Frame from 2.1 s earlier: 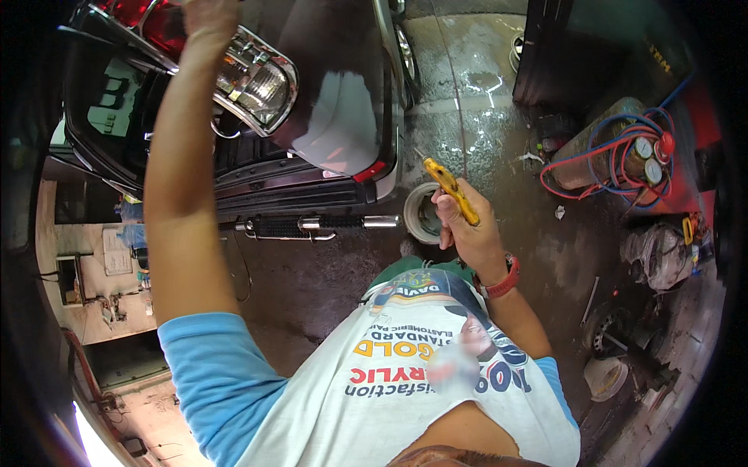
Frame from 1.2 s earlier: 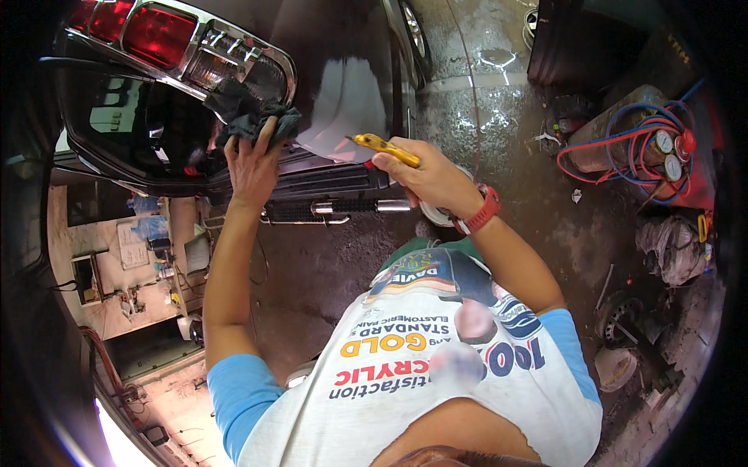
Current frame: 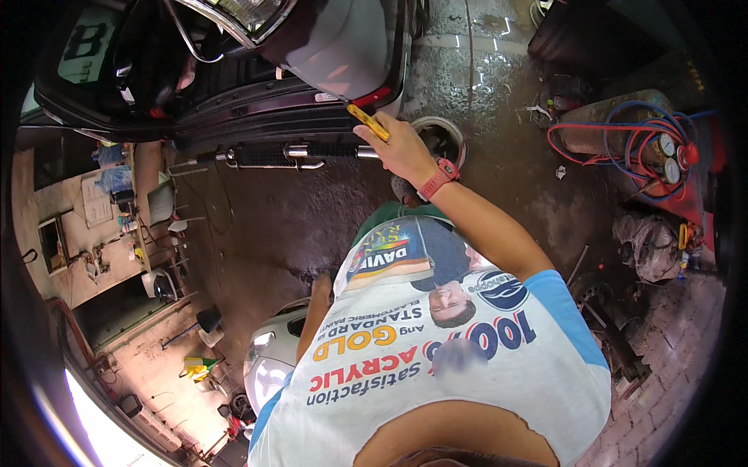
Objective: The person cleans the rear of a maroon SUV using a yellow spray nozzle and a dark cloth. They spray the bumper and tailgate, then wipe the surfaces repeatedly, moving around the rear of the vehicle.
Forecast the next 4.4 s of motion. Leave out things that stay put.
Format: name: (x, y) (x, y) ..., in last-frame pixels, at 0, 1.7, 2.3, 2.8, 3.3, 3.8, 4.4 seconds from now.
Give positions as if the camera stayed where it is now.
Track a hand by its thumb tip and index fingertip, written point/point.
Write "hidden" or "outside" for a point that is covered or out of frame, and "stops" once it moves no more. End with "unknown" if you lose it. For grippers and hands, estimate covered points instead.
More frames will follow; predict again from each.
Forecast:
yellow utility knife: (367, 121) (417, 45) (361, 104) (379, 126) (424, 115) (413, 120) (373, 110)
dark grey cloth: hidden (424, 116) (383, 164) (402, 182) (425, 165) (420, 175) (385, 167)
right hand: (357, 130)/(376, 137) (401, 50)/(415, 66) (347, 116)/(363, 123) (368, 136)/(384, 142) (411, 117)/(428, 132) (400, 126)/(420, 137) (358, 118)/(387, 127)

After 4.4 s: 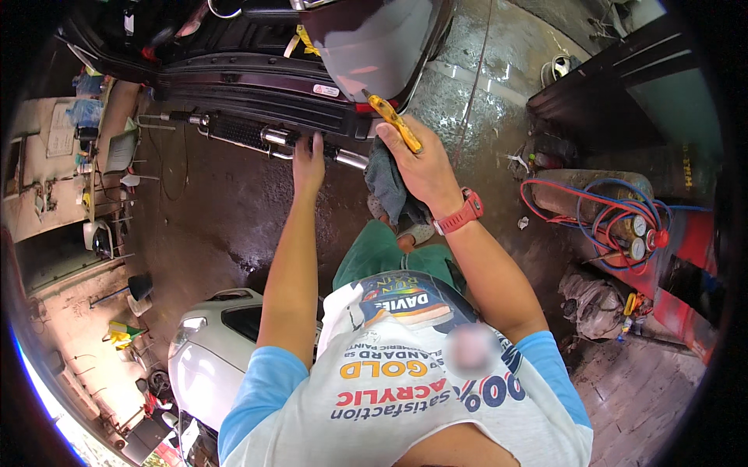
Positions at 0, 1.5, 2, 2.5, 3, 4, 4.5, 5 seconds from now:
yellow utility knife: (394, 123) (397, 135) (441, 115) (441, 104) (424, 118) (384, 125) (419, 120) (389, 130)
dark grey cloth: (388, 184) (395, 184) (454, 160) (449, 149) (436, 159) (382, 167) (411, 162) (384, 171)
left hand: (318, 136)/(306, 135) (350, 90)/(304, 57) (388, 187)/(361, 187) (403, 228)/(383, 229) (401, 239)/(382, 237) (343, 265)/(333, 263) (336, 249)/(327, 244) (331, 260)/(322, 257)
right hand: (379, 126)/(400, 144) (384, 141)/(401, 147) (435, 117)/(446, 126) (436, 104)/(442, 117) (419, 118)/(426, 129) (374, 124)/(384, 131) (410, 117)/(414, 132) (379, 128)/(387, 138)

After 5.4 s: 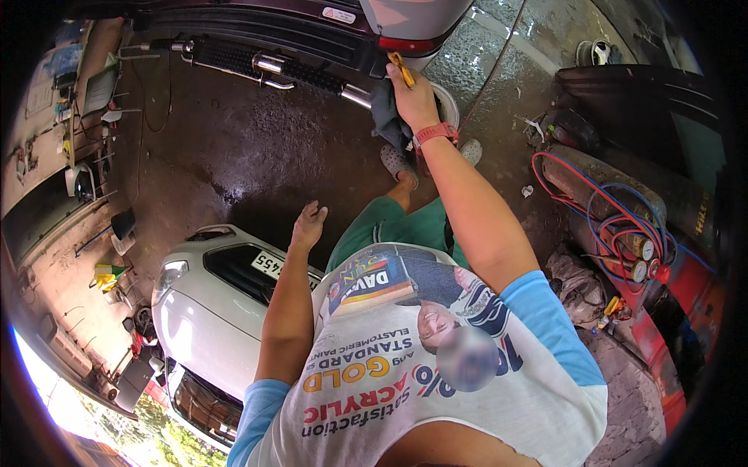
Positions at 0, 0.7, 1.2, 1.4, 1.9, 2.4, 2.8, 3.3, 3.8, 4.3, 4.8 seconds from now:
yellow utility knife: (401, 68) (452, 65) (434, 73) (414, 73) (412, 65) (451, 65) (435, 77) (493, 93) (493, 92) (505, 88) (492, 83)
dark grey cloth: (388, 113) (421, 109) (413, 118) (395, 118) (390, 111) (421, 109) (415, 124) (472, 139) (490, 138) (503, 133) (494, 128)
left hand: (325, 208)/(314, 202) (329, 205)/(318, 198) (328, 203)/(317, 196) (327, 204)/(317, 197) (327, 204)/(317, 197) (330, 201)/(320, 194) (360, 140)/(344, 120) (449, 80)/(416, 48) (439, 103)/(448, 67) (417, 65)/(438, 33) (441, 49)/(457, 16)
right hand: (389, 66)/(395, 75) (441, 59)/(439, 72) (424, 68)/(424, 82) (403, 68)/(407, 81) (401, 61)/(404, 73) (441, 58)/(438, 75) (426, 72)/(425, 86) (483, 88)/(474, 103) (491, 91)/(483, 108) (504, 87)/(498, 107) (494, 80)/(484, 95)

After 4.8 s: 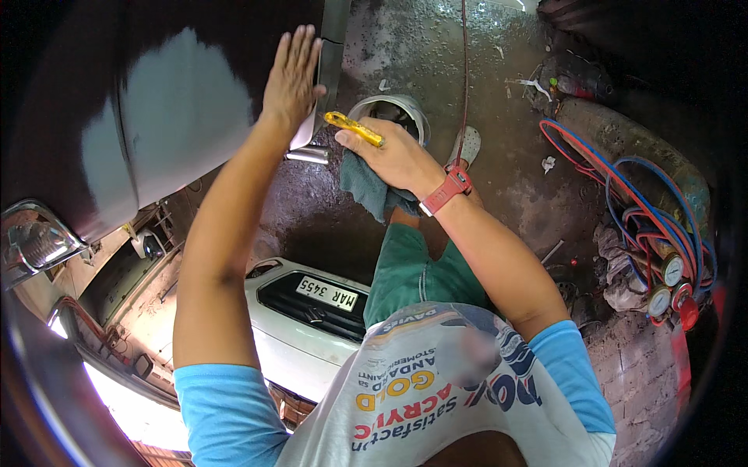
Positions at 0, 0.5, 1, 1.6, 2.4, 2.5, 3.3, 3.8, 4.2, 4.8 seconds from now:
yellow utility knife: (353, 128) (355, 126) (358, 107) (334, 125) (290, 150) (281, 160) (252, 190) (210, 203) (134, 230) (152, 220)
dark grey cloth: (368, 184) (368, 179) (371, 160) (344, 168) (298, 188) (288, 196) (256, 226) (223, 232) (164, 241) (175, 233)
left hand: (323, 91)/(319, 45) (321, 167)/(312, 127) (323, 96)/(324, 83) (288, 122)/(301, 113) (263, 110)/(290, 94) (252, 117)/(281, 98) (235, 130)/(269, 111) (175, 140)/(227, 106) (84, 195)/(116, 153) (133, 167)/(158, 155)
right hand: (340, 134)/(359, 140) (341, 131)/(359, 139) (344, 114)/(357, 120) (320, 132)/(337, 133) (276, 158)/(298, 151) (269, 169)/(289, 162) (240, 203)/(264, 190) (197, 210)/(220, 198) (129, 234)/(149, 221) (141, 226)/(163, 201)

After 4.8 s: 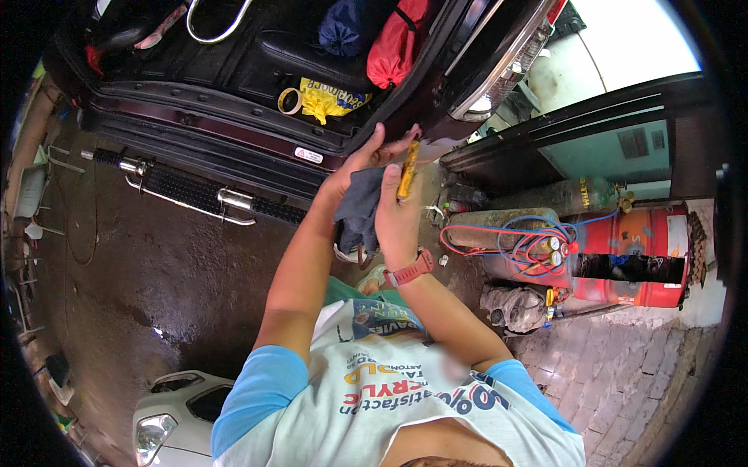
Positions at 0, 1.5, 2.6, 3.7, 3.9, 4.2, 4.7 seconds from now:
yellow utility knife: (408, 169) (411, 177) (386, 197) (359, 205) (358, 204) (369, 210) (456, 186)
dark grey cloth: (359, 208) (356, 214) (356, 241) (341, 240) (341, 239) (349, 247) (447, 241)
left hand: (381, 122)/(422, 138) (379, 153)/(399, 152) (388, 197)/(380, 165) (356, 205)/(351, 188) (360, 209)/(358, 192) (369, 185)/(363, 169) (433, 151)/(410, 109)
right hand: (393, 166)/(398, 166) (396, 175)/(405, 159) (373, 196)/(379, 193) (344, 201)/(357, 214) (346, 200)/(357, 211) (358, 213)/(370, 214) (457, 193)/(450, 194)

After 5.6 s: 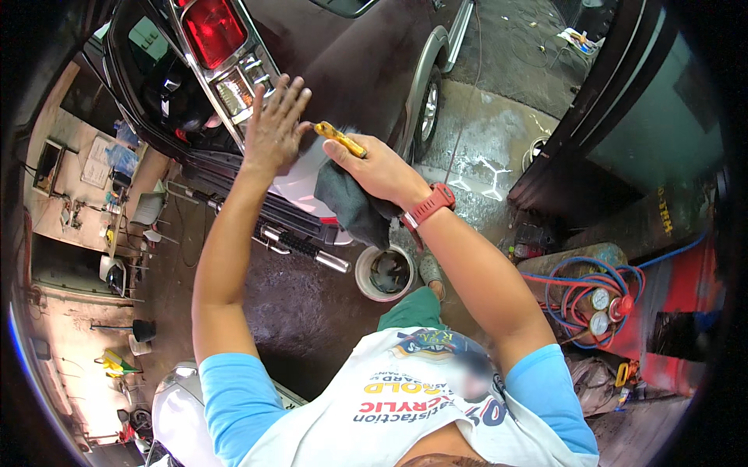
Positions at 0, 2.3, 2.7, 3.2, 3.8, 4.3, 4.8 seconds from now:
yellow utility knife: (340, 139) (373, 138) (365, 143) (363, 146) (350, 148) (300, 178) (292, 179)
dark grey cloth: (353, 202) (412, 167) (400, 175) (399, 178) (387, 182) (331, 216) (323, 218)
left hand: (308, 123)/(305, 87) (295, 153)/(218, 168) (230, 210)/(206, 241) (257, 186)/(251, 187) (259, 237)/(256, 239) (256, 189)/(253, 179) (261, 179)/(258, 175)
right hand: (323, 144)/(341, 161) (372, 143)/(378, 157) (364, 148)/(371, 159) (361, 152)/(361, 161) (346, 154)/(355, 162) (295, 190)/(313, 185) (284, 190)/(301, 186)

